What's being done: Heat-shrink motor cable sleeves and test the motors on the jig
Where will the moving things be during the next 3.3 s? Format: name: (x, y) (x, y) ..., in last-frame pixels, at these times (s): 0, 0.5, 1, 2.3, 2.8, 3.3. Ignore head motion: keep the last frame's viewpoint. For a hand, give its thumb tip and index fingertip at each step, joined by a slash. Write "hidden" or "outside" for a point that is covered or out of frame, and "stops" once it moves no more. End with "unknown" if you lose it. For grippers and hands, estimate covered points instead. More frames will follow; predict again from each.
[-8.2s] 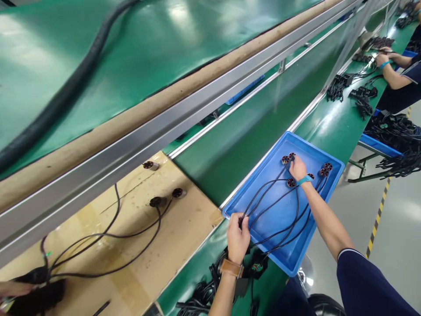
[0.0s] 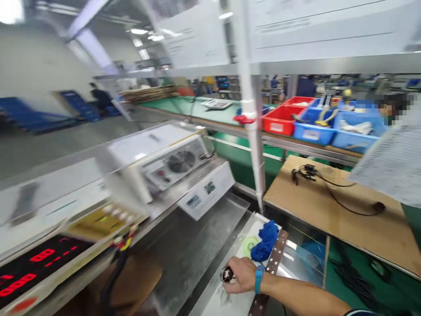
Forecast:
black motor cable assembly: (229, 276) (312, 204) (341, 196) stops
right hand: (227, 284)/(227, 270) (400, 202)/(400, 206) outside unknown

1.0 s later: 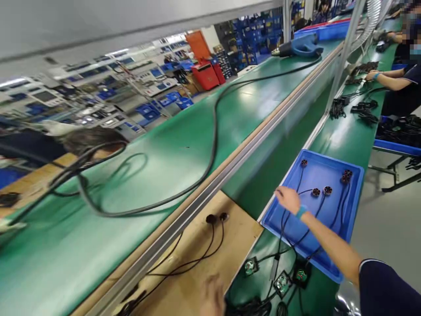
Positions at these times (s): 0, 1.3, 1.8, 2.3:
black motor cable assembly: (299, 241) (311, 266) outside outside
left hand: (218, 284)/(221, 279) outside/(259, 315) outside unknown

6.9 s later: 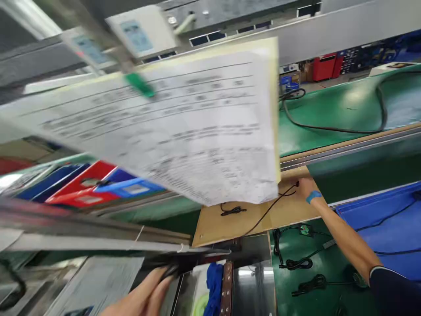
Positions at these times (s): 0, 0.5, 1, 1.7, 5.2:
black motor cable assembly: (251, 230) (262, 191) stops
black motor cable assembly: hidden (376, 244) (364, 252) (357, 217) outside
right hand: (292, 185)/(293, 185) (379, 194)/(381, 191) outside unknown

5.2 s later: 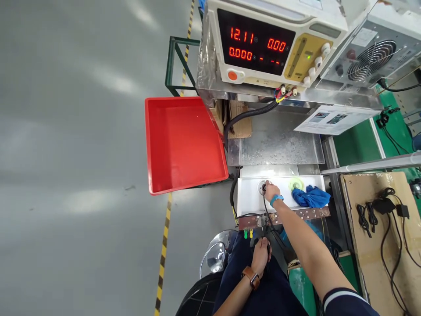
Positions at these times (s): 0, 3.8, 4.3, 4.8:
black motor cable assembly: (268, 219) (323, 223) (354, 214) (371, 210)
black motor cable assembly: (292, 290) (292, 290) (292, 290) (274, 298)
right hand: (264, 192)/(267, 184) (325, 222)/(327, 215) unknown

